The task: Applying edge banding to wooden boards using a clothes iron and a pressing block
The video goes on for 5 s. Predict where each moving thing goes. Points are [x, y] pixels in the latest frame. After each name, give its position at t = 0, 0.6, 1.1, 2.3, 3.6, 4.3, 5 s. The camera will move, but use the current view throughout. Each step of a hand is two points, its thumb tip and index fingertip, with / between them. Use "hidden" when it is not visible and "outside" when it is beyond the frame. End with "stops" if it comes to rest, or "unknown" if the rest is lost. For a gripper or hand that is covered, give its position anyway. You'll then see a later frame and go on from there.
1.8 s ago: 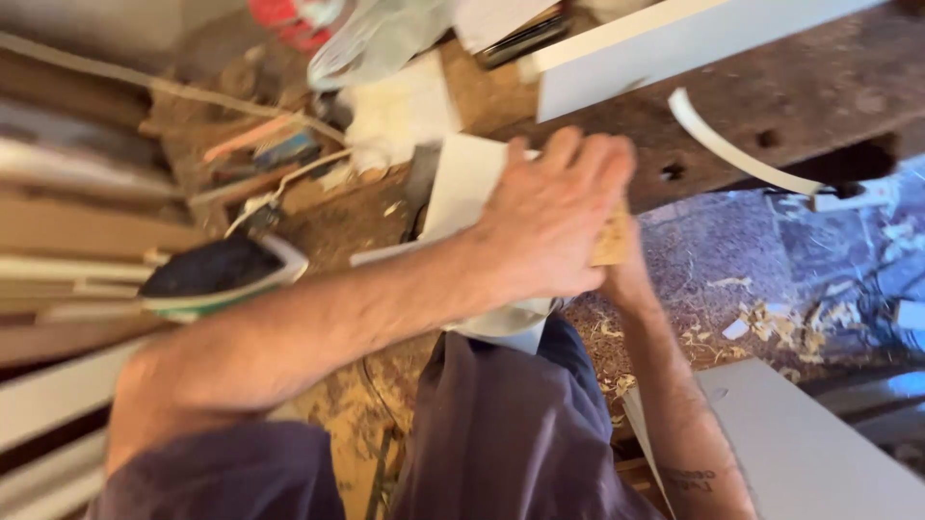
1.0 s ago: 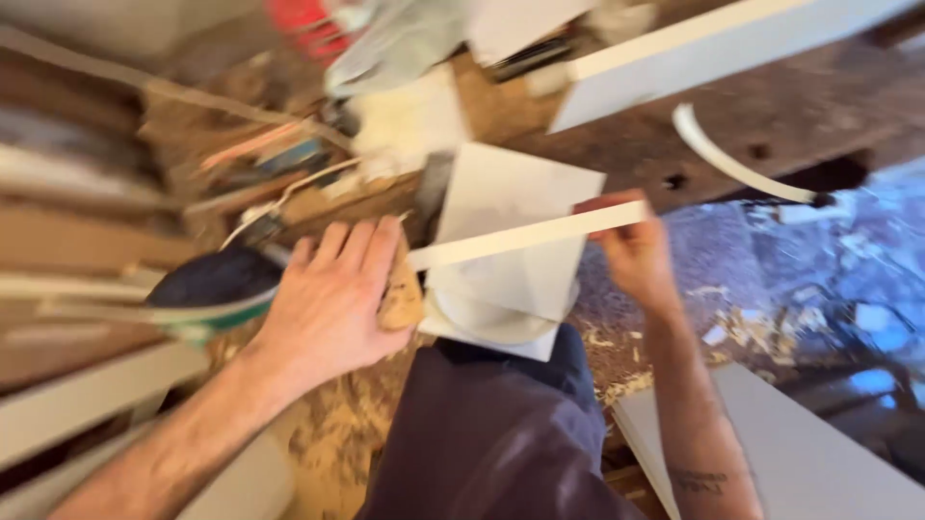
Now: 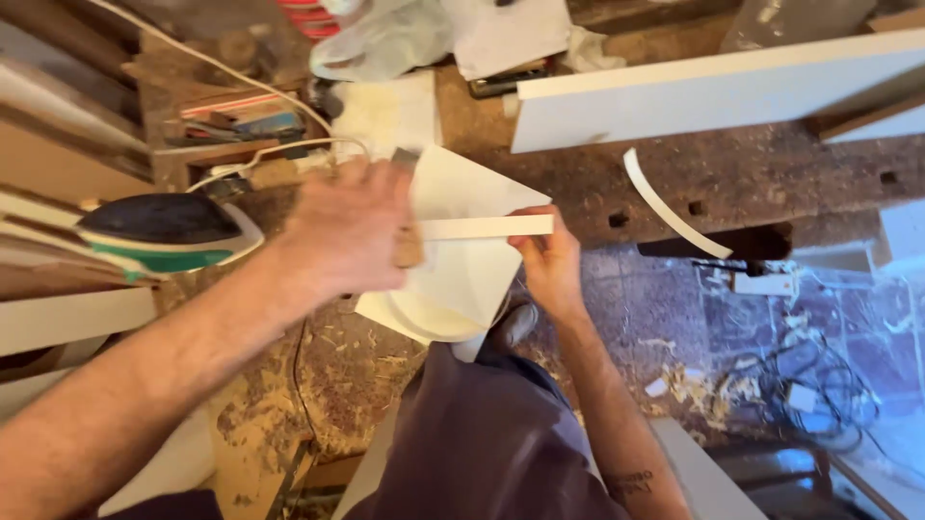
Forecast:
wooden pressing block: [408, 243] [327, 221] hidden hidden [301, 222] stops
small white board with banded edge: [451, 228] [759, 299] outside [912, 144] [850, 153] stops
small white board with label: [465, 260] [465, 260] [465, 260] [465, 260] [460, 235] [444, 233] [415, 194]
white edge banding strip: [665, 214] [665, 214] [665, 214] [665, 214] [645, 189] [487, 203] [431, 122]
left hand: [394, 279]/[401, 193] [325, 206]/[315, 202] unknown
right hand: [508, 235]/[518, 218] [862, 302]/[887, 301] outside outside [661, 237]/[674, 200] [517, 236]/[513, 224] [441, 168]/[442, 159]

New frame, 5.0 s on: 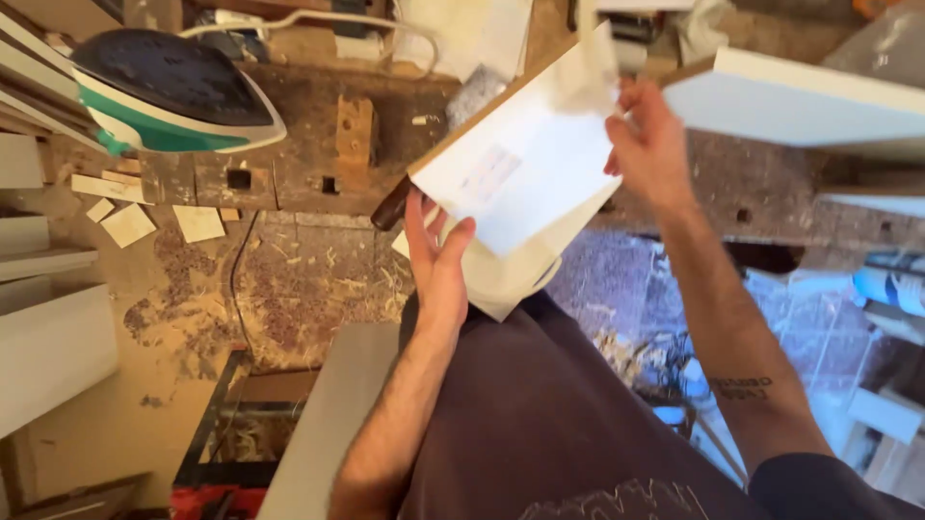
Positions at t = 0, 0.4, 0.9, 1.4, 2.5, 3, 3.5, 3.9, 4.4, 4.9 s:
small white board with label: [520, 142] [567, 198] [563, 184] [572, 164] [566, 144] [565, 144] [567, 158] [571, 159] [575, 150] [581, 152]
white edge banding strip: [607, 69] [693, 200] [699, 207] [707, 202] [585, 121] [593, 128] [611, 141] stops
left hand: [463, 228]/[415, 195] [511, 218]/[466, 142] [557, 187]/[528, 119] [585, 127]/[553, 64] [533, 54]/[540, 34] [545, 61]/[553, 49] [560, 59]/[556, 49] [558, 63]/[555, 53] [551, 62]/[532, 65] [544, 60]/[529, 66]
right hand: [613, 133]/[621, 123] [672, 256]/[682, 241] [673, 265]/[677, 254] [676, 255]/[680, 247] [616, 156]/[633, 110] [608, 163]/[635, 133] [683, 211]/[696, 187] [657, 194]/[720, 140] [598, 134]/[601, 120] [594, 133]/[597, 119]

